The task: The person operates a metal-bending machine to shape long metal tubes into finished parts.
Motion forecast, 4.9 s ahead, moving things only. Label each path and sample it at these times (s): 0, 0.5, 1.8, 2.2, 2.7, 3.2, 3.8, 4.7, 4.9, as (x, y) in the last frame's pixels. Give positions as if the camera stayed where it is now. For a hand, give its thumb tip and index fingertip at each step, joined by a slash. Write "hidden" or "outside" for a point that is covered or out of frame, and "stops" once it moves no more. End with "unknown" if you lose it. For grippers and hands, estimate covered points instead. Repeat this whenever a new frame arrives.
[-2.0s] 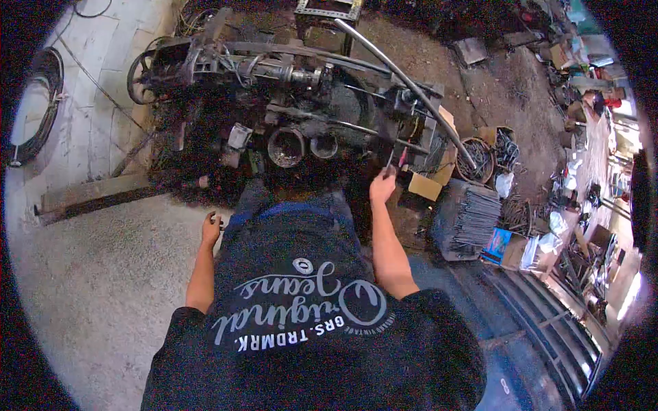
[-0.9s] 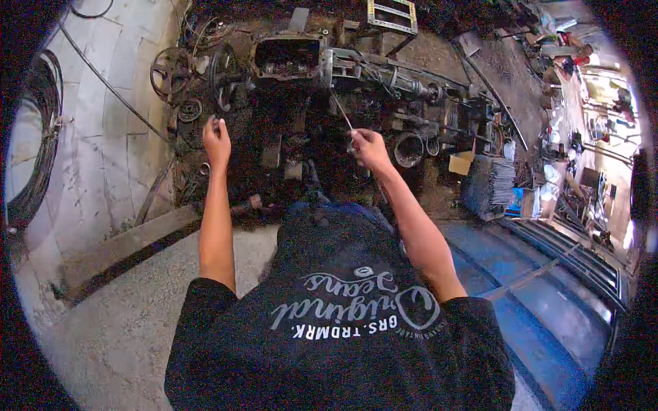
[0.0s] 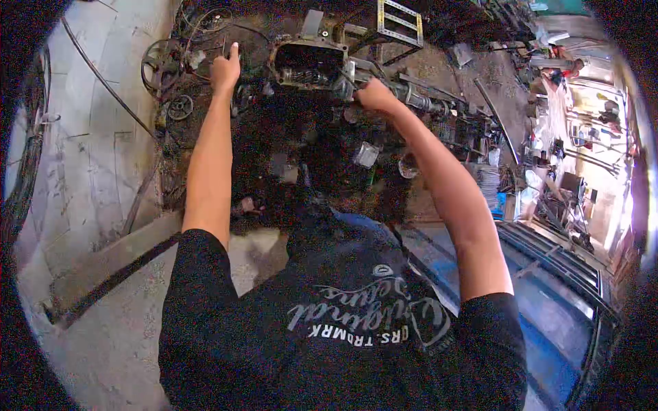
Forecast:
thin metal rod: (355, 84) (331, 105) (371, 123) (465, 200) (475, 167) (469, 156) (476, 162) hidden hidden
green switch lever: (372, 177) (372, 177) (372, 177) (372, 177) (372, 177) (372, 177) (380, 171) (397, 173) (397, 173)
left hand: (235, 45)/(223, 60) (234, 42)/(228, 64) (251, 46)/(221, 34) (325, 147)/(310, 134) (368, 221)/(359, 218) (384, 189)/(371, 185) (383, 175)/(373, 185) (445, 90)/(437, 80) (447, 89)/(439, 80)
right hand: (358, 93)/(363, 96) (335, 108)/(326, 109) (364, 129)/(361, 138) (458, 225)/(455, 225) (466, 174)/(465, 172) (462, 158)/(463, 159) (496, 136)/(494, 134) (492, 118)/(487, 115) (490, 118)/(483, 113)

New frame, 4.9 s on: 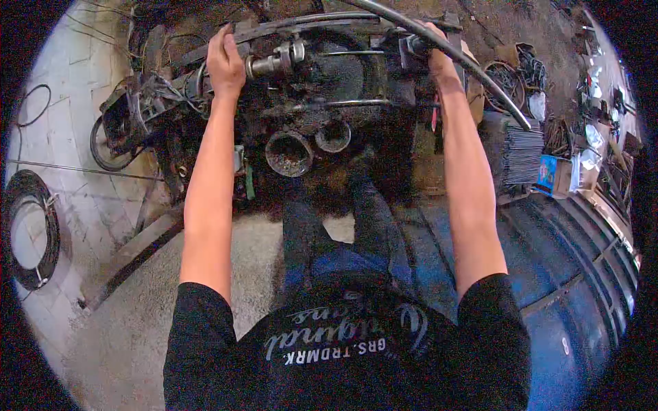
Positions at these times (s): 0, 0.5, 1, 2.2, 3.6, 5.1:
red-handled brush: (434, 116) (434, 116) (434, 116) (434, 116) (434, 116) (311, 190)
sliding metal vise clamp: (411, 53) (395, 54) (395, 52) (394, 51) (392, 52) (388, 57)
left hand: (230, 36)/(228, 26) (234, 28)/(227, 22) (226, 29)/(226, 16) (226, 29)/(228, 18) (227, 29)/(227, 18) (258, 219)/(246, 210)
right hand: (421, 27)/(406, 22) (403, 26)/(390, 20) (391, 27)/(393, 33) (388, 26)/(392, 33) (388, 27)/(390, 32) (329, 196)/(329, 195)

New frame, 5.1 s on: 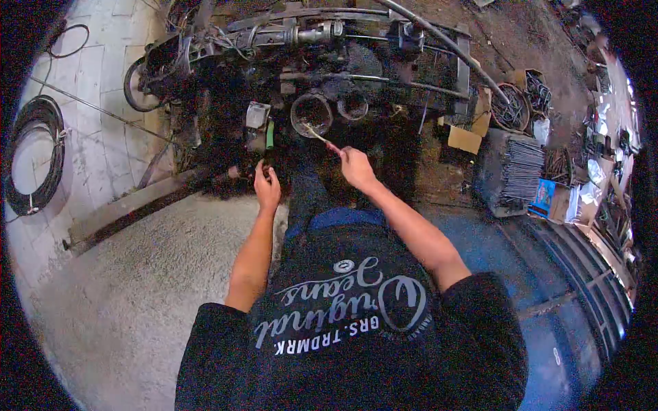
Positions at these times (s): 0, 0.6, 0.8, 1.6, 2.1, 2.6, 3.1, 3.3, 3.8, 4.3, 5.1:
red-handled brush: (327, 143) (324, 136) (337, 114) (353, 56) (355, 60) (362, 67) (363, 62) (354, 54) (377, 101) (443, 116) (444, 111)
left hand: (271, 168)/(261, 158) (256, 185)/(247, 180) (255, 187)/(247, 181) (253, 191)/(244, 187) (251, 188)/(243, 183) (249, 189)/(241, 185) stops
right hand: (342, 152)/(342, 154) (335, 151)/(338, 152) (346, 135)/(343, 141) (356, 72)/(355, 77) (357, 74)/(355, 83) (364, 84)/(363, 90) (367, 81)/(366, 86) (360, 73)/(359, 79) (386, 123)/(383, 123) (439, 124)/(442, 122) (418, 131)/(420, 131)

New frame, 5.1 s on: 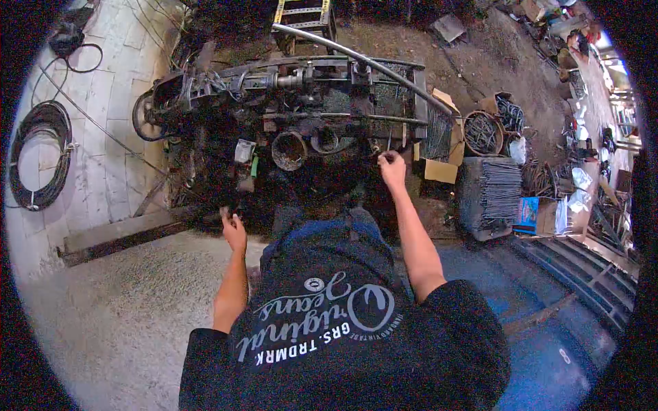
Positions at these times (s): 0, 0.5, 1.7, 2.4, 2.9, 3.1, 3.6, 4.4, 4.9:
left hand: (235, 214)/(224, 211) (253, 168)/(241, 162) (259, 174)/(251, 168) stops
right hand: (381, 157)/(384, 157) (355, 42)/(368, 45) (352, 45)/(361, 50) stops

